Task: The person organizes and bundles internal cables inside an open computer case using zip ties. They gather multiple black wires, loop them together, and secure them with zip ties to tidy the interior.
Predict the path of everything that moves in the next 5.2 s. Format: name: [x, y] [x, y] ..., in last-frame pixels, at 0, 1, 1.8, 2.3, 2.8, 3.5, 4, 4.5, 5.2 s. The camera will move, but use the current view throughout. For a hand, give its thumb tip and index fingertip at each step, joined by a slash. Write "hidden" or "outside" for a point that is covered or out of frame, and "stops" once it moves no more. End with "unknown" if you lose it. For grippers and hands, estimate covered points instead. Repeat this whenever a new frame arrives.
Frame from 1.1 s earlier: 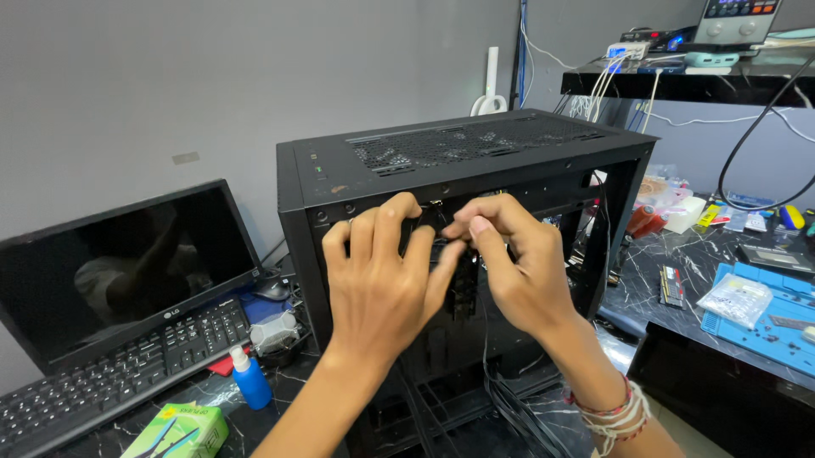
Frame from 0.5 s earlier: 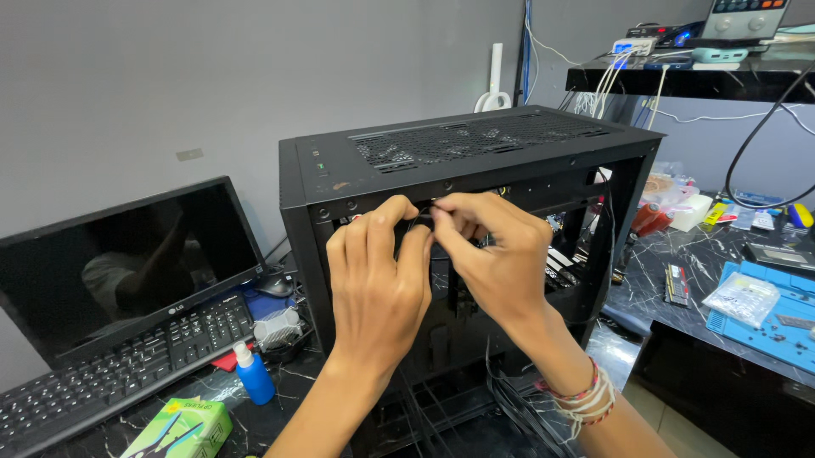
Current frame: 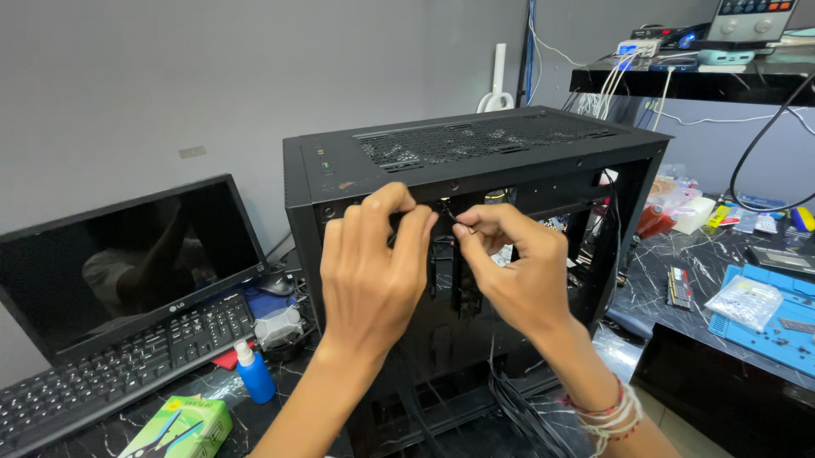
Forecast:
bundle of black cables: hidden [377, 264] [389, 316] [385, 315] [385, 321] [384, 330] [387, 315] [379, 255] hidden
thin black wires: [448, 218] [422, 254] [418, 255] [408, 255] [404, 259] [405, 249] [410, 247] [453, 224] [453, 226]
left hand: [427, 206]/[418, 217] [365, 301]/[371, 286] [405, 319]/[392, 308] [385, 309]/[376, 294] [376, 316]/[375, 312] [365, 338]/[365, 334] [391, 330]/[387, 288] [420, 252]/[416, 248] [412, 229]/[418, 250]
right hand: [461, 228]/[459, 225] [426, 273]/[420, 277] [410, 289]/[412, 274] [404, 280]/[398, 277] [396, 281]/[396, 296] [380, 332]/[380, 349] [403, 281]/[394, 287] [473, 241]/[467, 230] [468, 230]/[466, 241]

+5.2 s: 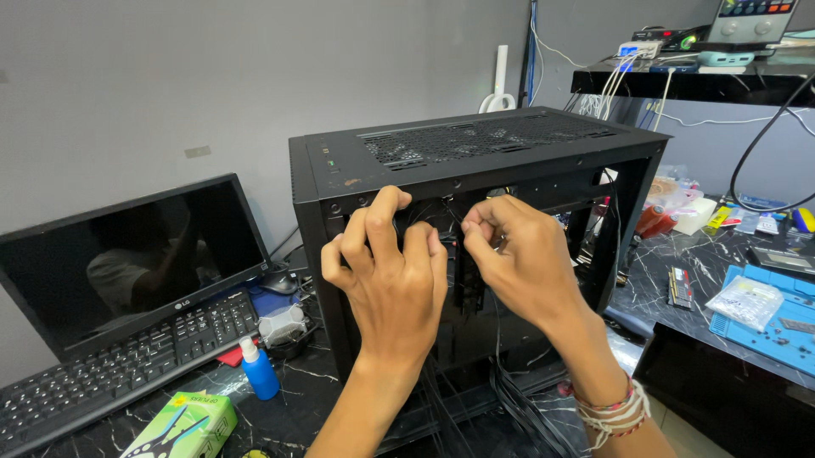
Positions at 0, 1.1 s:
right hand: [471, 226]/[469, 236] [465, 313]/[489, 246]

